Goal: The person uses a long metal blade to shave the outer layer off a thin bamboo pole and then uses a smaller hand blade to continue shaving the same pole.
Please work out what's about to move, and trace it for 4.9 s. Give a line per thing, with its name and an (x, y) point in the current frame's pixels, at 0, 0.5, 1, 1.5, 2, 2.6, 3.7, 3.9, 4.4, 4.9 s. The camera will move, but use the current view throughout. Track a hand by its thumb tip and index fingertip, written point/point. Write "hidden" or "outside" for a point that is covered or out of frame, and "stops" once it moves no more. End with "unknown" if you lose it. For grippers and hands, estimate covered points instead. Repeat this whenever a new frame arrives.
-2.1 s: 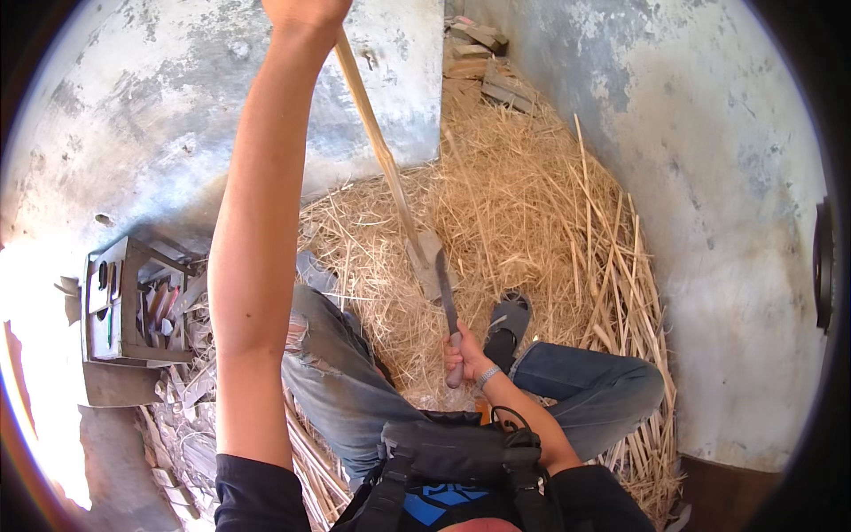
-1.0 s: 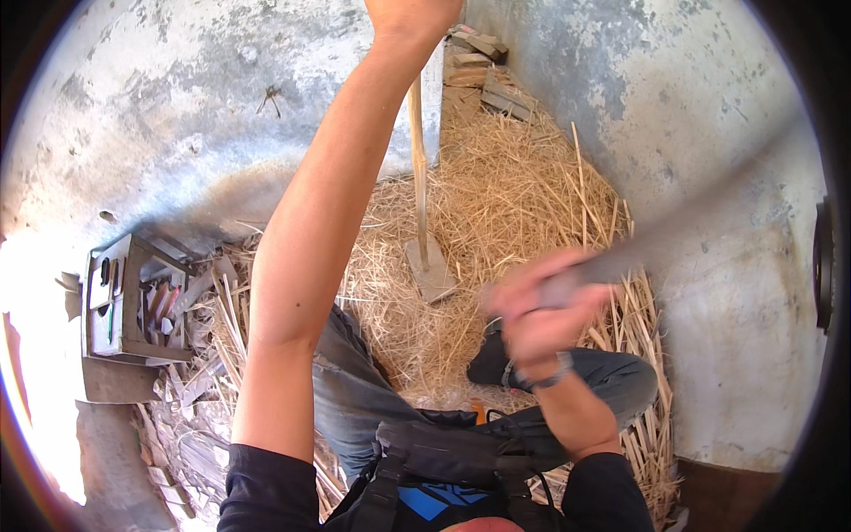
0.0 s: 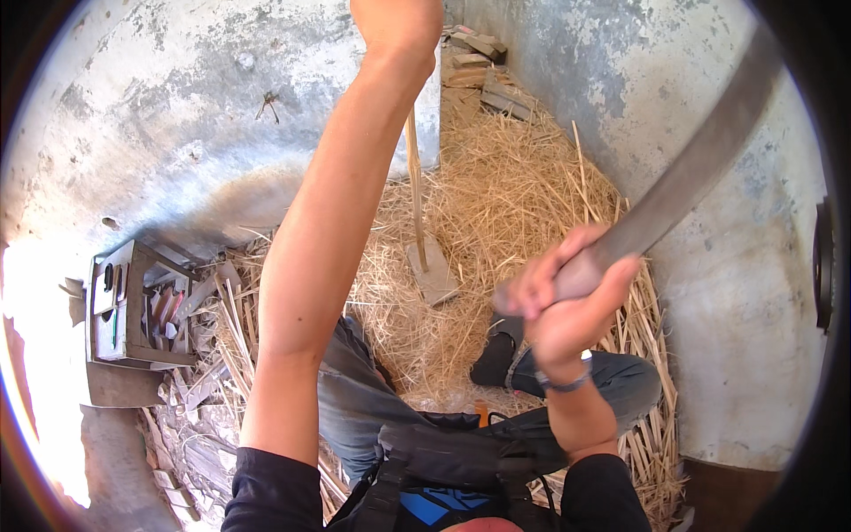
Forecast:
thin bamboo pole: (414, 157) (420, 158) (417, 158) (417, 147) (426, 146) (434, 144) (424, 145) (432, 146) (445, 148) (449, 149)
long metal machete with wooden handle: (665, 202) (645, 183) (640, 178) (608, 193) (538, 190) (463, 217) (550, 222) (539, 213) (481, 255) (482, 309)
left hand: outside outside outside outside outside outside/(400, 32) outside/(381, 34) outside/(402, 38) outside/(419, 38) outside/(427, 33)
right hand: (623, 248)/(554, 249) (630, 241)/(566, 246) (591, 239)/(533, 254) (583, 245)/(532, 263) (542, 246)/(508, 276) (481, 275)/(458, 307) (559, 257)/(525, 286) (544, 265)/(504, 296) (531, 294)/(499, 324) (496, 317)/(482, 352)

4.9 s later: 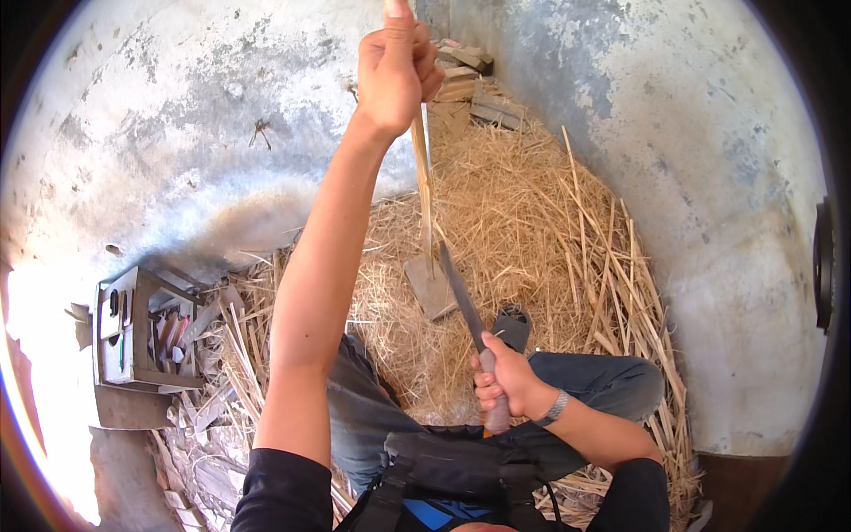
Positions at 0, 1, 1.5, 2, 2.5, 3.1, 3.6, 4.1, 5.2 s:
thin bamboo pole: (422, 170) (410, 174) (410, 176) (422, 179) (402, 167) (379, 166) (399, 169) (398, 172) (379, 178)
long metal machete with wooden handle: (473, 322) (454, 279) (454, 284) (445, 310) (573, 185) (477, 212) (433, 282) (626, 225) (436, 297)
left hand: outside/(393, 60) (358, 3)/(375, 68) (372, 7)/(380, 75) (376, 3)/(386, 72) outside/(362, 58) (309, 10)/(327, 64) (371, 5)/(383, 56) (362, 4)/(378, 51) (355, 7)/(368, 55)
right hand: (488, 329)/(476, 364) (476, 321)/(461, 354) (468, 319)/(457, 352) (456, 320)/(449, 338) (517, 253)/(471, 270) (494, 243)/(459, 280) (441, 310)/(435, 335) (556, 262)/(499, 246) (446, 310)/(437, 337)

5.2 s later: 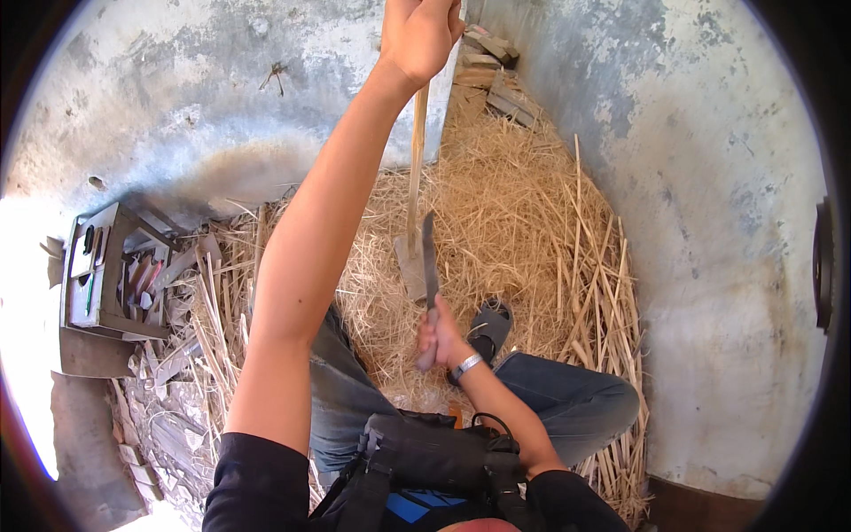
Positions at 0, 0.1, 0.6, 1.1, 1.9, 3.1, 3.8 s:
thin bamboo pole: (418, 144) (426, 140) (436, 140) (408, 136) (390, 137) (389, 144) (410, 130)
long metal machete with wooden handle: (431, 279) (459, 251) (432, 306) (448, 275) (420, 312) (450, 311) (426, 285)
left hand: outside/(438, 13) outside/(447, 15) outside/(454, 14) outside/(393, 6) outside/(361, 16) (334, 33)/(359, 83) (412, 66)/(407, 117)
right hand: (439, 294)/(425, 320) (472, 256)/(451, 281) (433, 325)/(428, 348) (439, 285)/(432, 303) (419, 325)/(409, 347) (443, 330)/(431, 349) (430, 309)/(418, 335)

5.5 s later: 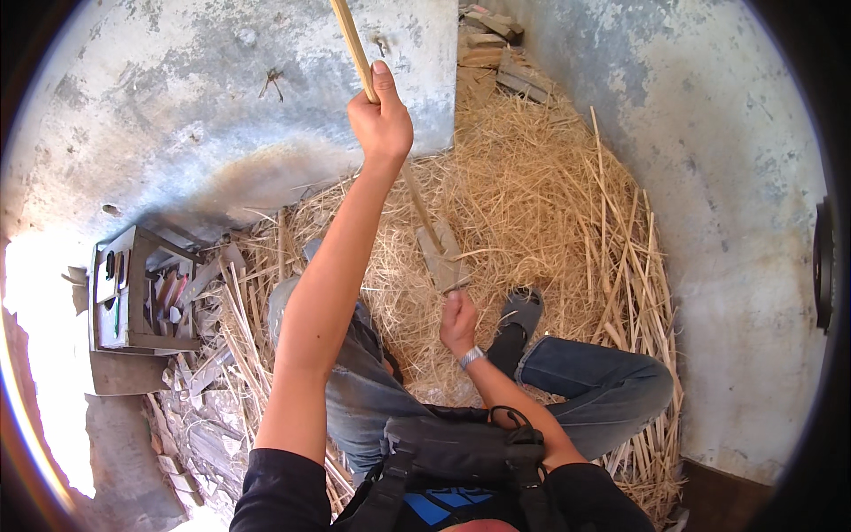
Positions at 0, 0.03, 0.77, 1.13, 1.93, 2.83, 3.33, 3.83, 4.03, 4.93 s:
thin bamboo pole: (387, 133) (396, 129) (399, 129) (395, 155) (388, 157) (390, 153) (390, 150) (381, 153) (385, 153) (399, 157)
long metal machete with wooden handle: (455, 273) (451, 285) (451, 295) (491, 230) (515, 190) (447, 290) (441, 300) (453, 265) (455, 273) (477, 245)
left hand: (378, 66)/(381, 110) (383, 63)/(385, 107) (392, 51)/(394, 94) (368, 74)/(367, 121) (364, 85)/(373, 129) (383, 86)/(390, 126) (376, 86)/(384, 126) (356, 86)/(367, 134) (367, 85)/(377, 132) (373, 88)/(379, 133)
right hand: (453, 294)/(451, 306) (452, 303)/(454, 313) (454, 316)/(447, 337) (491, 268)/(477, 294) (512, 235)/(481, 258) (454, 306)/(446, 333) (448, 314)/(441, 340) (459, 290)/(450, 322) (462, 295)/(450, 326) (480, 276)/(466, 306)

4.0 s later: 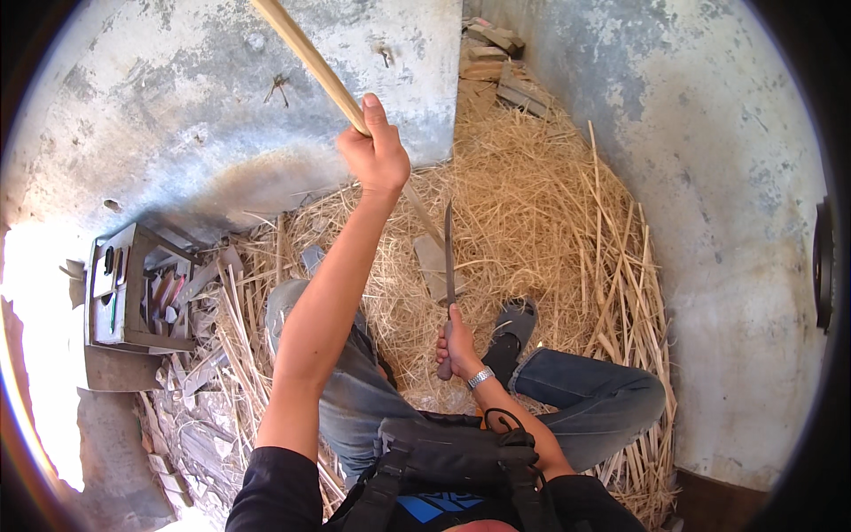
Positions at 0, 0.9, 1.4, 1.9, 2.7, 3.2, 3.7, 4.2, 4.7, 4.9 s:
thin bamboo pole: (384, 162) (398, 167) (403, 166) (403, 171) (414, 167) (398, 166) (399, 168) (402, 168) (406, 166) (391, 170)
long metal machete with wooden handle: (449, 282) (471, 256) (450, 291) (443, 273) (470, 266) (460, 303) (450, 294) (451, 311) (455, 309) (461, 291)
left hand: (369, 97)/(377, 142) (375, 99)/(378, 143) (380, 104)/(385, 149) (379, 108)/(384, 150) (411, 107)/(408, 146) (386, 111)/(385, 150) (389, 106)/(387, 146) (389, 99)/(386, 143) (389, 104)/(385, 146) (377, 107)/(376, 150)
right hand: (455, 304)/(443, 335) (474, 286)/(459, 315) (457, 307)/(445, 335) (462, 295)/(449, 322) (478, 292)/(462, 324) (464, 316)/(453, 344) (456, 309)/(450, 338) (456, 322)/(448, 345) (457, 316)/(451, 339) (465, 310)/(453, 335)

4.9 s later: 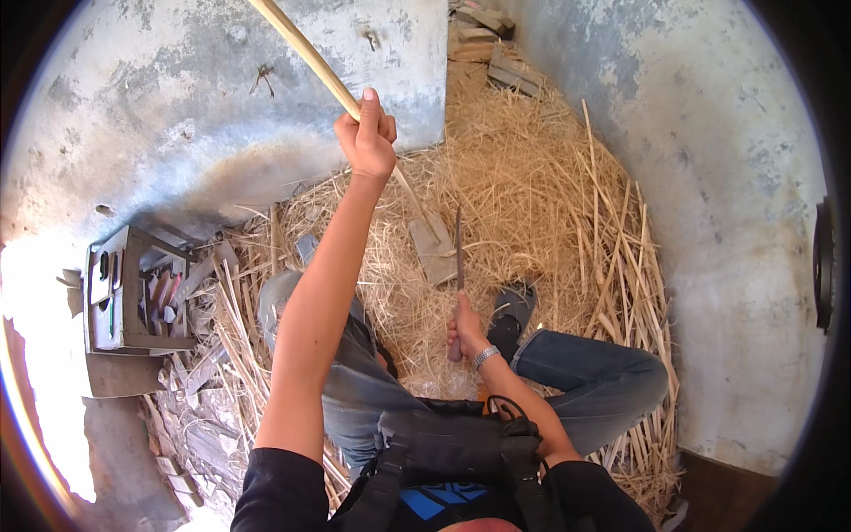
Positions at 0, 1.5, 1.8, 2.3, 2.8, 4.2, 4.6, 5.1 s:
thin bamboo pole: (383, 152) (399, 112) (415, 112) (438, 117) (416, 119) (431, 125) (442, 120) (410, 112)
long metal machete with wooden handle: (460, 274) (562, 180) (475, 243) (490, 247) (472, 252) (468, 268) (661, 189) (642, 124)
left hand: (366, 88)/(367, 132) outside outside outside outside/(362, 2) outside/(398, 8) outside/(405, 7) outside/(351, 11)
right hand: (464, 293)/(453, 319) (595, 232)/(547, 287) (535, 278)/(508, 326) (560, 261)/(526, 315) (520, 282)/(493, 329) (517, 294)/(495, 332) (573, 276)/(518, 295) (587, 182)/(523, 223)

